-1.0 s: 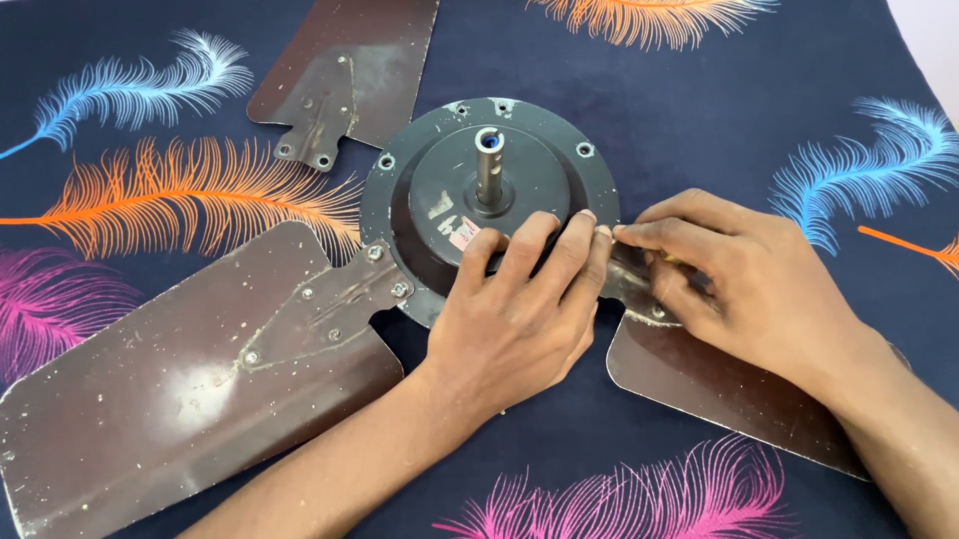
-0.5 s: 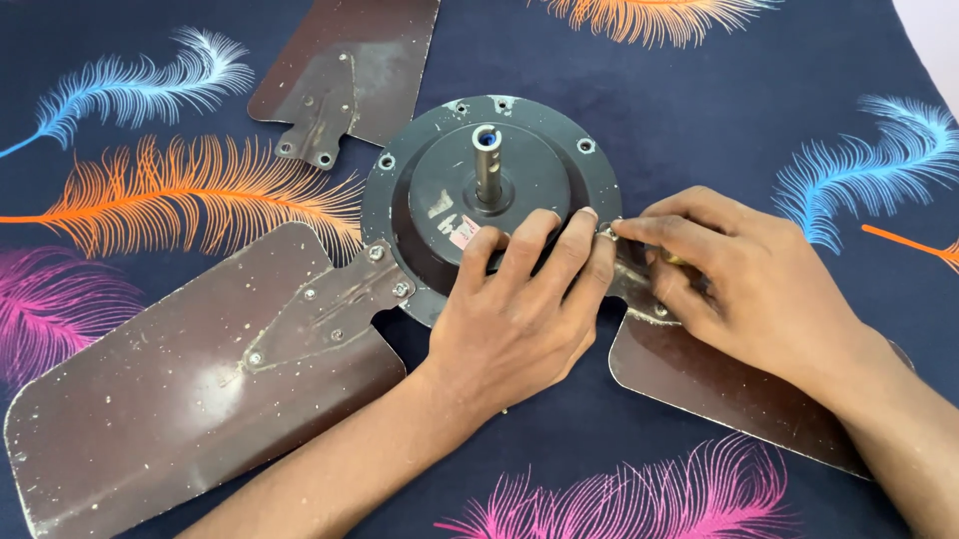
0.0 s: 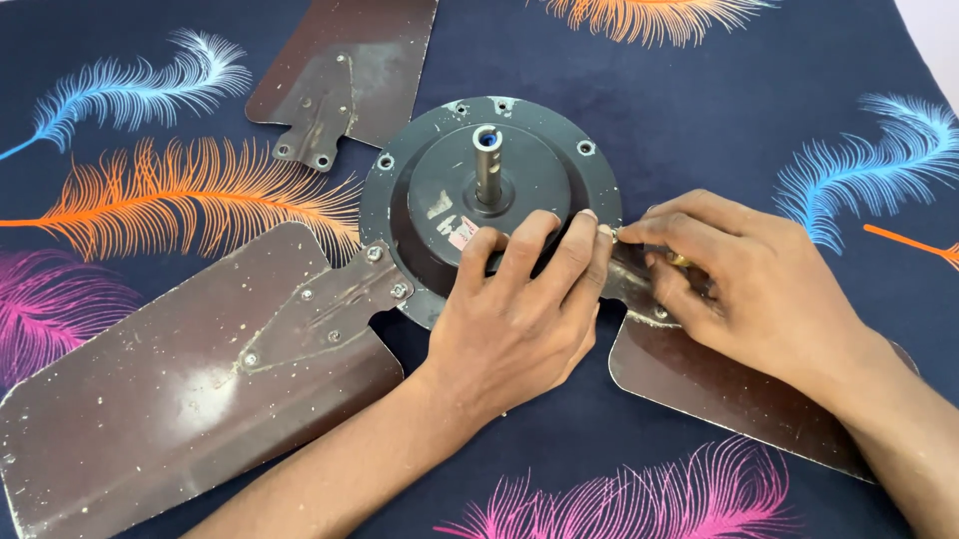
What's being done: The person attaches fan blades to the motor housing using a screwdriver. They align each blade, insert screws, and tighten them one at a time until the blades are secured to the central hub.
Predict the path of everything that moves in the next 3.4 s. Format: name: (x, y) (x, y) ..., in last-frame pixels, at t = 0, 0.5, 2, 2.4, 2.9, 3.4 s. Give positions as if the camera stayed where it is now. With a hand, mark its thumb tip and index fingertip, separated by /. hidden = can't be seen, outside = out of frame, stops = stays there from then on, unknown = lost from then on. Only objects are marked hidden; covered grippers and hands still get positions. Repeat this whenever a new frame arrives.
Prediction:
yellow-handled screwdriver: (680, 260) (677, 265) (752, 218) (752, 230) (725, 206) (700, 200)
right hand: (659, 266)/(631, 228) (658, 269)/(626, 227) (725, 218)/(727, 176) (768, 244)/(827, 195) (748, 216)/(782, 138) (716, 202)/(746, 117)

